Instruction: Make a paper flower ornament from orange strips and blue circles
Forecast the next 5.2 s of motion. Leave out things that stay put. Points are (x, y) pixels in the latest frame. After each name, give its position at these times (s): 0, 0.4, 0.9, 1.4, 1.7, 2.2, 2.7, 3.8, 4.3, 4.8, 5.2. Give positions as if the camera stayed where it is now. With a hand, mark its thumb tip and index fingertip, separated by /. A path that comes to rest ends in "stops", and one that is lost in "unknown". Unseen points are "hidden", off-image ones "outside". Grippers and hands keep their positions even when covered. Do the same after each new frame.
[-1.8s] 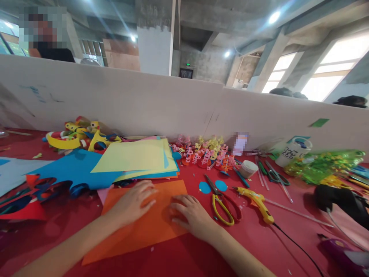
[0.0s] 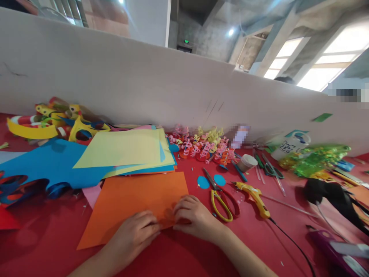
left hand: (158, 231)/(163, 233) (159, 229)/(162, 230) (157, 225)/(160, 221) (155, 223)/(161, 219) (153, 224)/(163, 226) (159, 226)/(166, 225) (156, 226)/(170, 225) (164, 236)/(174, 224) (167, 237)/(175, 227) stops
right hand: (173, 229)/(176, 224) (179, 228)/(179, 225) (186, 220)/(188, 222) (190, 216)/(195, 220) (191, 217)/(195, 220) (191, 217)/(196, 219) (194, 212)/(194, 217) (198, 214)/(196, 217) (187, 214)/(191, 206) (183, 218)/(187, 203) (199, 214)/(198, 200)

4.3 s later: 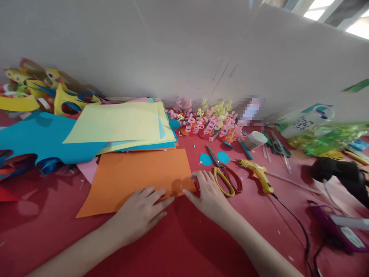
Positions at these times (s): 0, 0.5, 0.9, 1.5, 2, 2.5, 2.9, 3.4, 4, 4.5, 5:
orange paper sheet: (140, 177) (140, 177) (140, 177) (148, 183) (150, 182) (150, 182) (154, 181) (154, 181) (154, 181) (154, 181) (151, 180)
left hand: (166, 210)/(173, 201) (166, 211)/(174, 199) (165, 211)/(172, 200) (163, 210)/(170, 204) (146, 207)/(147, 210) (147, 209)/(153, 213) (146, 215)/(148, 220) (143, 217)/(143, 221) (136, 214)/(142, 214) (134, 214)/(146, 206) (132, 212)/(138, 203)
right hand: (186, 189)/(190, 182) (182, 193)/(186, 179) (198, 190)/(198, 177) (180, 202)/(178, 204) (180, 201)/(179, 203) (182, 204)/(163, 211) (188, 207)/(171, 209) (162, 211)/(162, 211) (161, 208)/(164, 208) stops

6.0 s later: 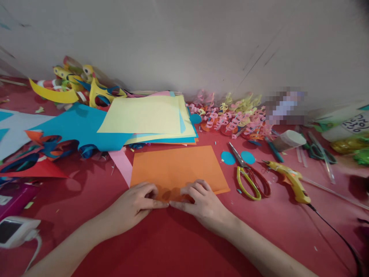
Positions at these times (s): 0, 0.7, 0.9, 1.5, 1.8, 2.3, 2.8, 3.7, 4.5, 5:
orange paper sheet: (176, 173) (176, 173) (174, 173) (179, 172) (179, 172) (179, 173) (180, 173) (178, 174) (175, 175) (223, 148)
left hand: (154, 203)/(171, 207) (155, 202)/(170, 206) (154, 202)/(166, 207) (152, 203)/(156, 199) (152, 203)/(156, 203) (148, 204)/(153, 199) (142, 205)/(147, 202) (128, 212)/(138, 203) (121, 152)/(145, 149) (211, 133)/(201, 122)
right hand: (185, 203)/(170, 202) (189, 204)/(175, 204) (188, 203)/(176, 204) (197, 200)/(181, 202) (196, 200)/(183, 202) (174, 211)/(165, 206) (166, 220)/(156, 210) (158, 225)/(147, 211) (226, 189)/(222, 185) (288, 121)/(278, 129)

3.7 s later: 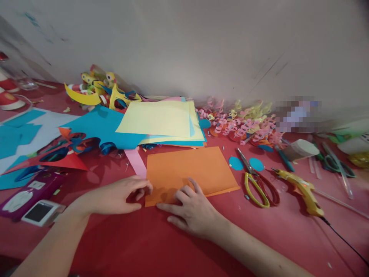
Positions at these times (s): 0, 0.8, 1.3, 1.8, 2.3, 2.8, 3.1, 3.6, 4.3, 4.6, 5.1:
orange paper sheet: (187, 174) (192, 171) (234, 151) (209, 142) (208, 143) (207, 148) (214, 161) (216, 163) (212, 149) (207, 143) (188, 125)
left hand: (141, 204)/(150, 198) (149, 148)/(163, 148) (223, 136)/(213, 126) (194, 114)/(189, 112) (192, 113)/(184, 108) (197, 116)/(186, 106) (216, 133)/(205, 124) (217, 141)/(209, 147) (206, 128)/(201, 129) (194, 118)/(189, 120) unknown
right hand: (168, 220)/(157, 206) (237, 186)/(232, 184) (299, 128)/(289, 136) (264, 135)/(255, 147) (257, 137)/(248, 145) (276, 131)/(245, 138) (290, 127)/(270, 130) (289, 128)/(277, 137) (273, 130)/(258, 142) (253, 136)/(246, 147) (241, 140)/(238, 150)

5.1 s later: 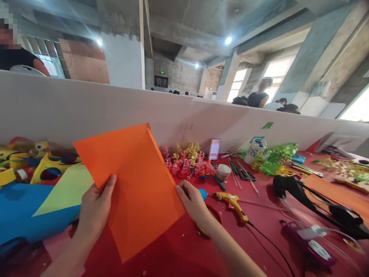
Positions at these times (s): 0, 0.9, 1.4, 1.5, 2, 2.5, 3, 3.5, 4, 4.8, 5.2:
orange paper sheet: (133, 187) (117, 179) (109, 176) (105, 174) (103, 174) (104, 174) (103, 173) (102, 172) (102, 172) (112, 177) (111, 176)
scissors with yellow and red handles: (209, 218) (203, 207) (195, 195) (193, 192) (177, 210) stops
right hand: (177, 187)/(179, 195) (205, 212)/(211, 212) unknown

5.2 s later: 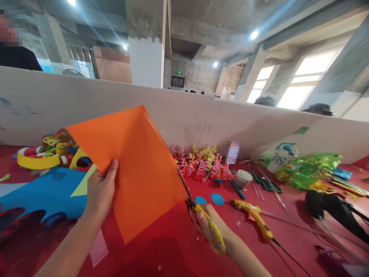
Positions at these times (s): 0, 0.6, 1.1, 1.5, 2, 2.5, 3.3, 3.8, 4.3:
orange paper sheet: (134, 168) (136, 171) (141, 173) (140, 173) (146, 178) (149, 179) (154, 184) stops
left hand: (118, 159)/(118, 157) (120, 161)/(121, 160) (124, 163)/(125, 163) (123, 163)/(124, 162) (128, 164)/(129, 163) (130, 165)/(130, 163) (136, 167)/(137, 168) (138, 168)/(139, 169) (140, 167)/(140, 167)
right hand: (197, 212)/(198, 224) (197, 213)/(195, 228) (199, 211)/(195, 224) (197, 212)/(193, 223) (201, 211)/(197, 231) (201, 211)/(197, 225) unknown

